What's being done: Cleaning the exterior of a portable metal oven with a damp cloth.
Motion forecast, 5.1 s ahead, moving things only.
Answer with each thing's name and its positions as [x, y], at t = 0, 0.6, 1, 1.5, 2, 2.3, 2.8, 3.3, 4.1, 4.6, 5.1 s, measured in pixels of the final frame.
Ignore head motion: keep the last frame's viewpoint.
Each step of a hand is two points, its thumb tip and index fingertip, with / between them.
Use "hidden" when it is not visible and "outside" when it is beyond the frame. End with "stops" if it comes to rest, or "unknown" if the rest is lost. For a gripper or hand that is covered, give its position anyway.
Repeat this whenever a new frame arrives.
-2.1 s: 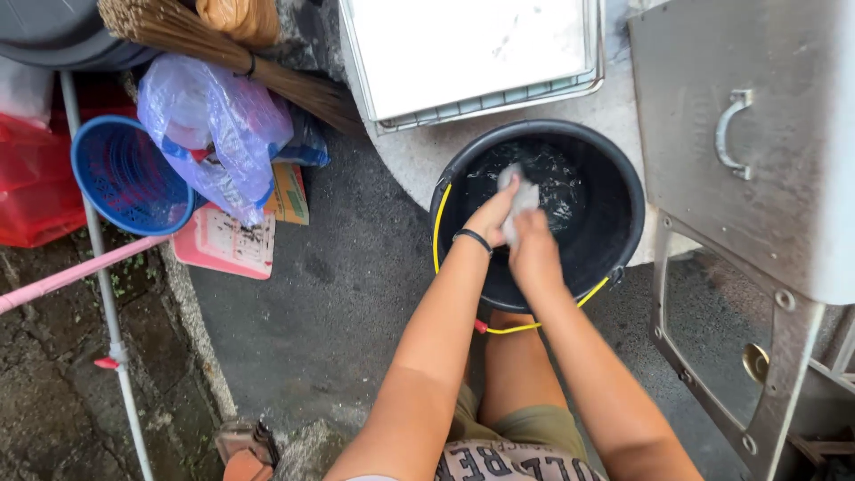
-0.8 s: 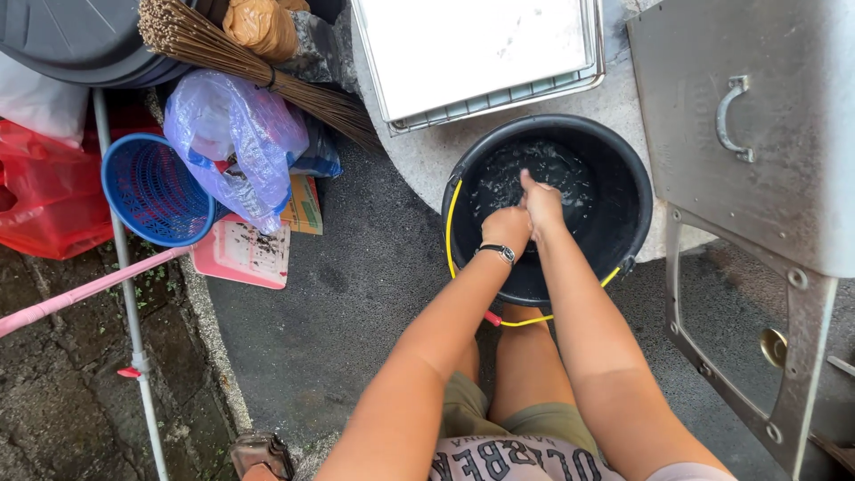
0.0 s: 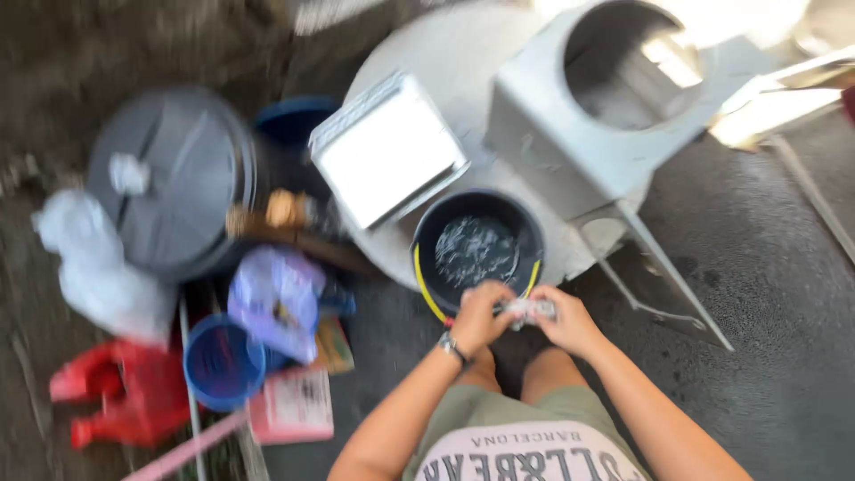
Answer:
damp white cloth: [529, 310] outside outside outside outside outside outside outside outside outside [592, 8]
left hand: [518, 318]/[510, 297] outside outside outside outside outside outside outside outside outside outside
right hand: [538, 313]/[536, 298] outside outside outside outside outside outside outside outside outside outside/[569, 17]

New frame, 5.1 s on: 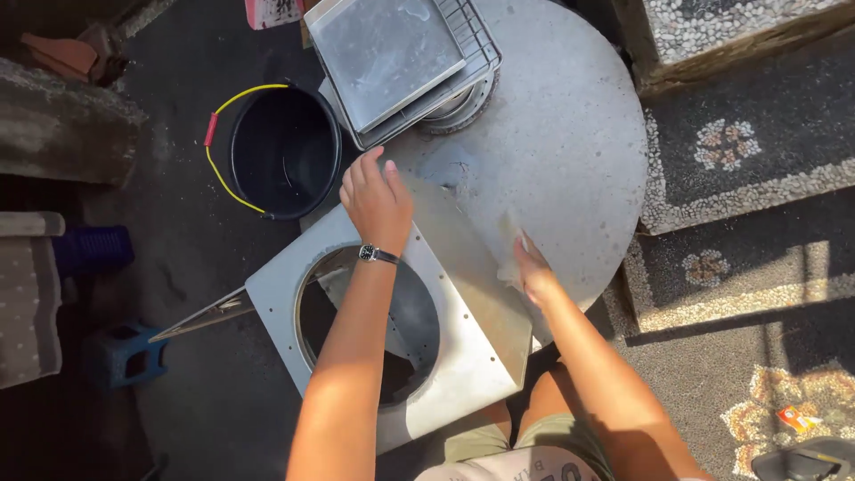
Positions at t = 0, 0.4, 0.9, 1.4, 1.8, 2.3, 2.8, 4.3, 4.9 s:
damp white cloth: [509, 251] [432, 238] [433, 219] [405, 189] [446, 197] [493, 259] [500, 281] [463, 262] [467, 222]
left hand: [391, 167]/[382, 152] [385, 163]/[378, 148] [387, 162]/[380, 146] [385, 162]/[362, 142] [383, 164]/[361, 143] [387, 161]/[370, 142] [398, 167]/[383, 147] [398, 165]/[390, 153] [401, 165]/[391, 152]
right hand: [517, 243]/[519, 228] [446, 269]/[429, 243] [444, 251]/[430, 225] [415, 213]/[401, 188] [455, 212]/[445, 180] [494, 274]/[492, 256] [504, 313]/[491, 279] [479, 284]/[467, 263] [471, 231]/[467, 223]

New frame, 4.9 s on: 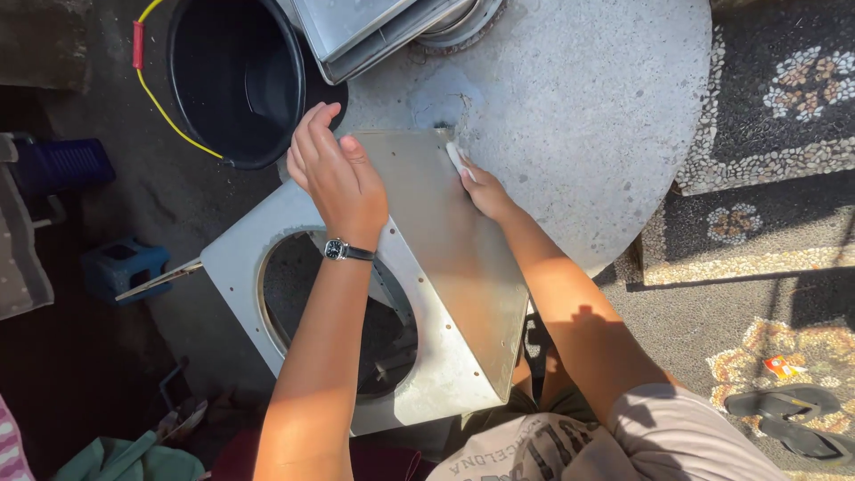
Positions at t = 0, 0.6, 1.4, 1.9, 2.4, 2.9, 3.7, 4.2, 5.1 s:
damp white cloth: [458, 162] [443, 151] [423, 145] [481, 274] [445, 250] [400, 174] [517, 265] [556, 385] [469, 265]
left hand: [350, 141]/[338, 113] [353, 139]/[341, 112] [364, 141]/[347, 113] [365, 132]/[346, 103] [367, 133]/[352, 109] [342, 144]/[328, 99] [351, 136]/[332, 104] [459, 302]/[509, 298] [291, 204]/[279, 182]
right hand: [462, 176]/[459, 161] [443, 155]/[443, 141] [429, 165]/[422, 141] [491, 299]/[479, 275] [462, 297]/[448, 258] [407, 207]/[404, 172] [524, 275]/[510, 271] [624, 373]/[558, 349] [468, 227]/[472, 227]

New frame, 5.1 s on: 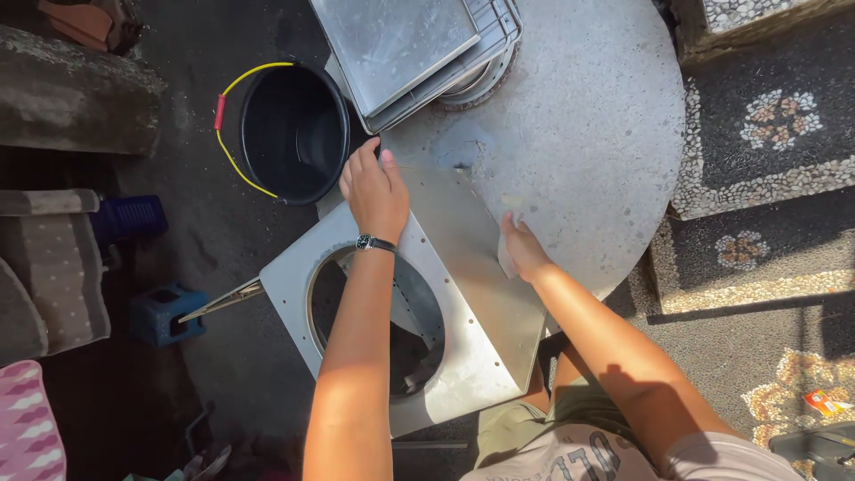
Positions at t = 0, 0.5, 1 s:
damp white cloth: [506, 249] [482, 282] [433, 204]
left hand: [387, 155]/[377, 141] [380, 141]/[373, 120] [378, 148]/[373, 130]
right hand: [507, 211]/[507, 218] [479, 303]/[463, 273] [429, 211]/[421, 189]

